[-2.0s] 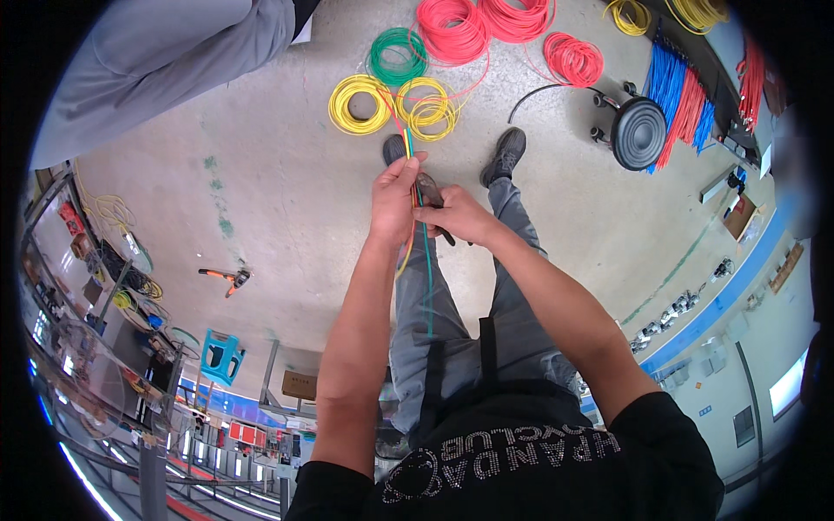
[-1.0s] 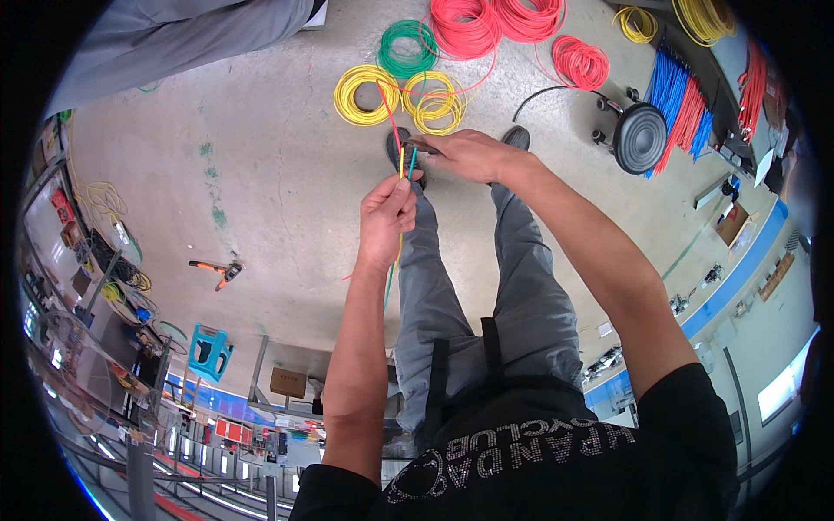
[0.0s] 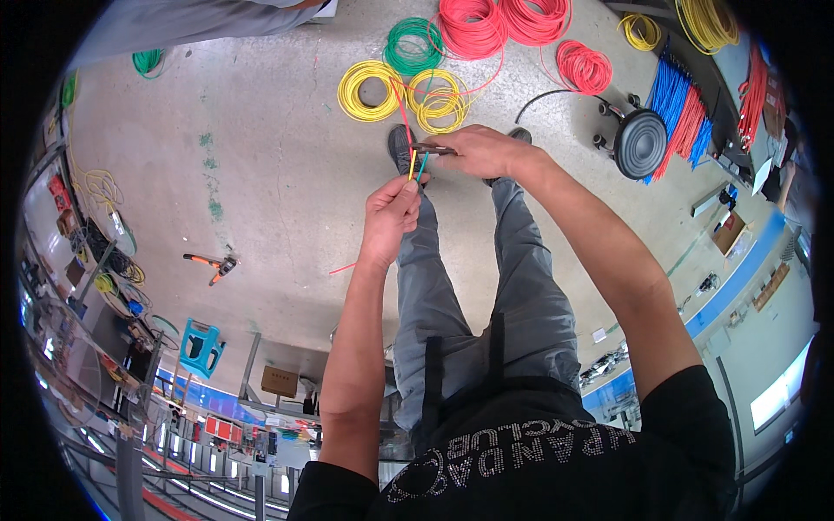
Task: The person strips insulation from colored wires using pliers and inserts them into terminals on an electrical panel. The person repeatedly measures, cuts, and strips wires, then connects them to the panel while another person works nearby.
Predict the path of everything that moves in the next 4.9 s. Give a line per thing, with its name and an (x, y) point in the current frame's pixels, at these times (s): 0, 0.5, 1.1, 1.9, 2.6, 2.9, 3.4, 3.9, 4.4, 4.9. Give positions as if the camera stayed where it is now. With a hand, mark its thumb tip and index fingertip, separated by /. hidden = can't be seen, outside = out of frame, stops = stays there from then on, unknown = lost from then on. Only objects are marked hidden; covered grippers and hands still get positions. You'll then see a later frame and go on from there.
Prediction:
bundle of red, yellow and green wires: (404, 215) (403, 218) (355, 470) outside (310, 497) (296, 495) (299, 496) (312, 491) (331, 487) (333, 485)
dark cable cutters: (442, 151) (465, 161) (421, 335) (314, 511) (302, 474) (281, 472) (280, 468) (292, 470) (308, 468) (312, 463)
left hand: (415, 184)/(429, 180) (433, 186)/(443, 191) (294, 367)/(311, 352) (276, 511)/(269, 508) (300, 476)/(295, 474) (303, 476)/(298, 473) (316, 484)/(314, 481) (316, 477)/(315, 474) (329, 470)/(326, 467) (332, 466)/(330, 463)
right hand: (445, 163)/(433, 150) (456, 179)/(473, 173) (401, 370)/(408, 333) (319, 509)/(332, 501) (309, 476)/(313, 472) (290, 476)/(290, 470) (287, 471)/(290, 466) (298, 472)/(301, 468) (313, 469)/(315, 465) (315, 465)/(316, 461)

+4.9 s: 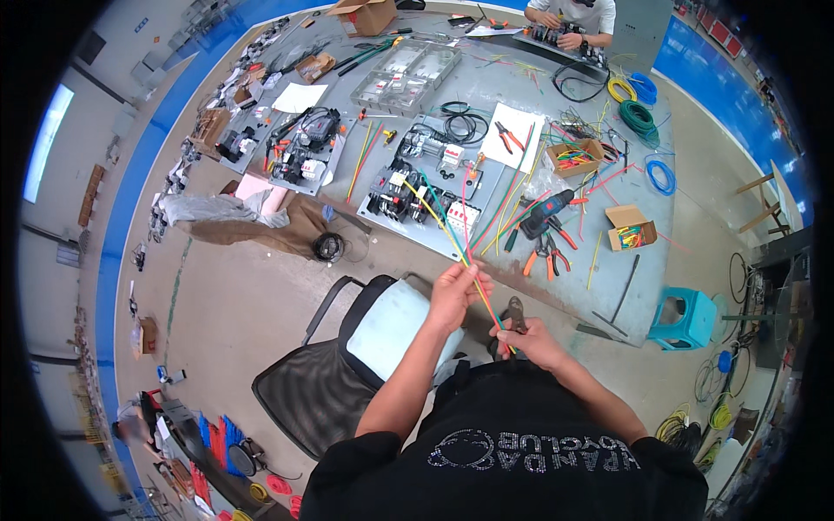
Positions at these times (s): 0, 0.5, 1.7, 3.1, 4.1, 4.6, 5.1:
bundle of red, yellow and green wires: (467, 264) (410, 213) (362, 161) stops
dark cable cutters: (516, 322) (529, 281) (527, 300) (563, 354) (547, 366) (563, 350) (571, 353)
left hand: (473, 268)/(480, 267) (420, 242)/(422, 241) (363, 186)/(358, 183) (394, 288)/(393, 292) (410, 309)/(409, 309) (433, 275)/(432, 277) (473, 260)/(471, 263)
right hand: (500, 335)/(493, 335) (514, 291)/(510, 295) (521, 307)/(518, 315) (546, 352)/(546, 360) (530, 373)/(530, 379) (547, 353)/(544, 362) (553, 356)/(553, 365)

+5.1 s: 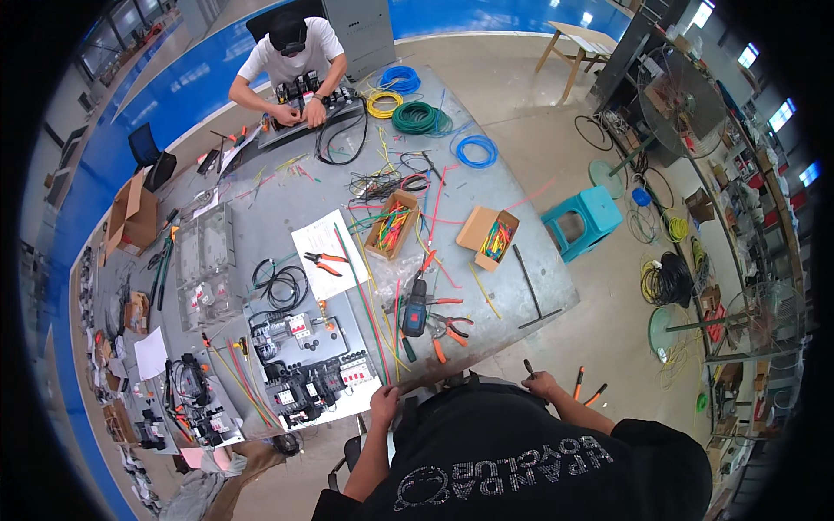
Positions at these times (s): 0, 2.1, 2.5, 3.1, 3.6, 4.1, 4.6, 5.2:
dark cable cutters: (532, 374) (472, 287) stops
length of yellow wire: hidden hidden hidden hidden (384, 238) (401, 278) (423, 341) (325, 339)
small coil of yellow wire: (383, 103) (383, 103) (383, 103) (383, 103) (383, 103) (383, 103) (383, 103) (388, 150)
left hand: (395, 389)/(396, 390) (384, 303)/(374, 295) (386, 306)/(374, 299) (383, 302)/(375, 298) (367, 242)/(385, 242) (404, 307)/(411, 312) (409, 392)/(402, 393) (267, 419)/(270, 424)
right hand: (521, 383)/(527, 385) (385, 120)/(384, 112) (369, 88)/(367, 81) (418, 75)/(421, 84) (410, 277)/(412, 281) (410, 281)/(400, 270) (445, 299)/(439, 296) (393, 278)/(390, 274)

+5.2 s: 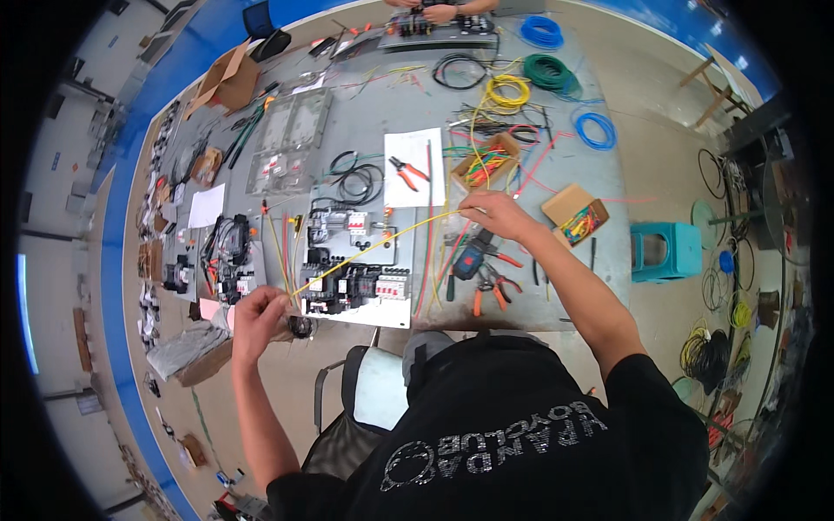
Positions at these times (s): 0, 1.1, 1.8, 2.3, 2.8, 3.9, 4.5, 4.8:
length of yellow wire: (371, 246) (359, 265) (388, 273) (388, 277) (387, 274) (386, 271) stops
small coil of yellow wire: (507, 91) (464, 92) (464, 92) hidden hidden hidden hidden hidden
left hand: (283, 301)/(284, 306) (332, 247)/(336, 248) (364, 248)/(366, 253) (362, 249)/(366, 258) (365, 251)/(369, 256) (365, 249)/(366, 251) stops
right hand: (464, 215)/(463, 211) (386, 272)/(390, 273) (425, 290)/(431, 291) (422, 291)/(428, 291) (420, 289)/(426, 291) (415, 286)/(421, 287) (412, 281)/(417, 282) (402, 281)/(411, 283)

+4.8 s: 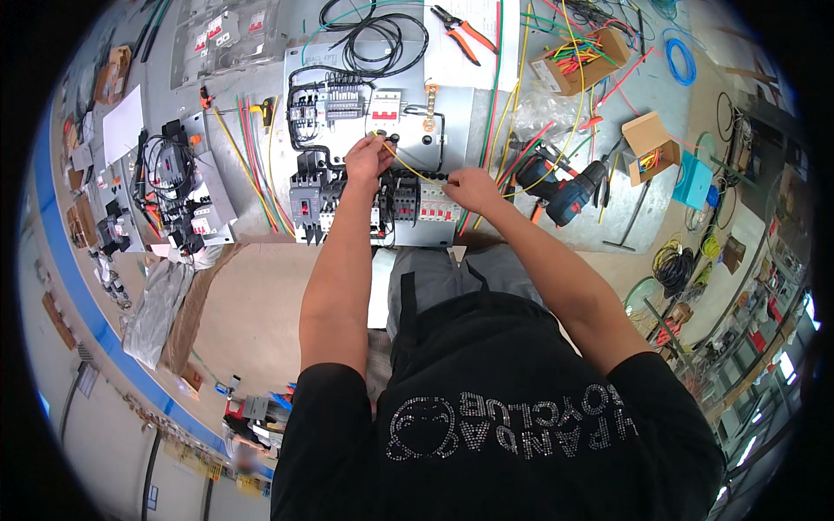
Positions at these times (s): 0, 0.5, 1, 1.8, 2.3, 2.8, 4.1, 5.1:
length of yellow wire: (412, 169) (414, 170) (418, 170) (416, 169) (418, 169) (422, 179) (493, 271) (529, 293)
left hand: (381, 136)/(382, 136) (381, 136)/(380, 136) (379, 136)/(377, 136) (376, 135)/(377, 134) (374, 134)/(374, 133) (373, 145)/(351, 130) (524, 242)/(519, 234) (562, 249)/(560, 241)
right hand: (446, 187)/(455, 188) (454, 189)/(457, 188) (469, 193)/(470, 192) (476, 193)/(468, 190) (477, 196)/(466, 181) (479, 192)/(458, 167) (561, 210)/(571, 199) (585, 181)/(590, 182)

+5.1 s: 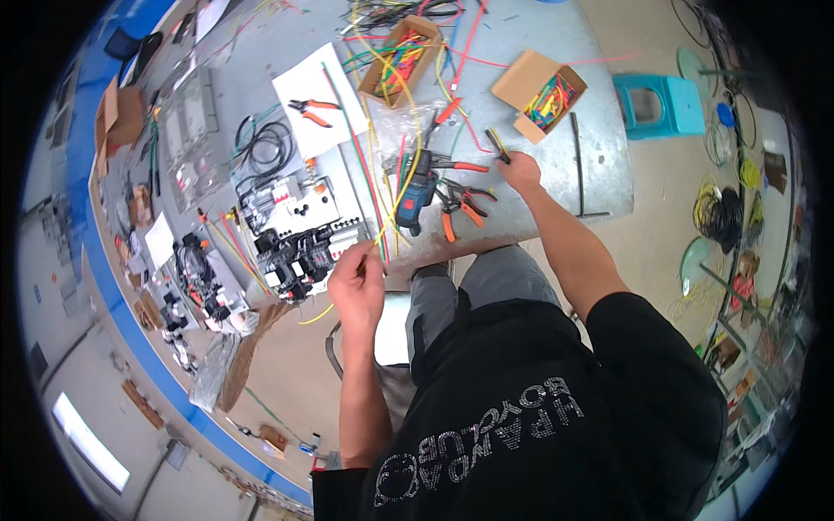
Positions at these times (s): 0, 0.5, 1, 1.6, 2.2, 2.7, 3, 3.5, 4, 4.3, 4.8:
dark cable cutters: (503, 152) (504, 210) (441, 222) (401, 245) (410, 250) (430, 216) (456, 256) (648, 256) (742, 311) (747, 293) (769, 171)
length of yellow wire: (339, 298) (343, 269) (300, 299) (318, 287) (319, 284) (331, 271) (380, 285) (544, 284) (703, 307) (719, 286) (752, 185)
left hand: (371, 252)/(370, 245) (385, 226)/(385, 219) (373, 227)/(371, 228) (370, 229)/(368, 220) (364, 234)/(366, 221) (363, 231)/(366, 222) (426, 268)/(427, 263) (529, 291)/(531, 286) (687, 320)/(682, 319) (708, 293)/(704, 294) (746, 203)/(743, 212)
right hand: (497, 166)/(508, 163) (504, 240)/(499, 228) (462, 261)/(432, 245) (423, 265)/(404, 234) (406, 261)/(405, 233) (420, 231)/(429, 228) (434, 267)/(439, 261) (612, 254)/(610, 247) (729, 296)/(726, 293) (736, 280)/(735, 276) (754, 173)/(752, 169)

